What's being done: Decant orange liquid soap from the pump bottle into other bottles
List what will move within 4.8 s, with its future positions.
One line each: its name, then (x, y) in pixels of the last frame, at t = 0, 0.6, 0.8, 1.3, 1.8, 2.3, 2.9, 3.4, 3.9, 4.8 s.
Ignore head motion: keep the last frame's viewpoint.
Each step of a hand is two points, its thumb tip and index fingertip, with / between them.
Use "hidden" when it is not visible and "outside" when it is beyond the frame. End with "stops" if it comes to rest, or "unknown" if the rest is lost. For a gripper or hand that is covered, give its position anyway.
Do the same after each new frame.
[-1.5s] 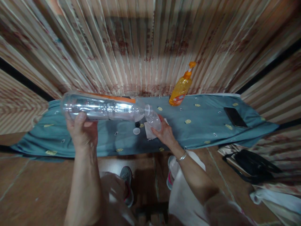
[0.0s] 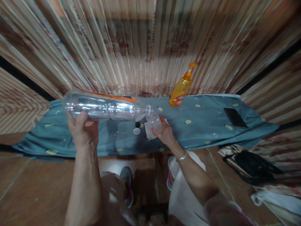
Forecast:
left hand: (92, 114)/(72, 95) (92, 114)/(72, 96) (92, 114)/(71, 95) (93, 114)/(70, 94) (92, 113)/(71, 94) (92, 113)/(73, 95) (91, 113)/(78, 101) (92, 113)/(75, 95) (92, 113)/(69, 93) (92, 113)/(79, 101)

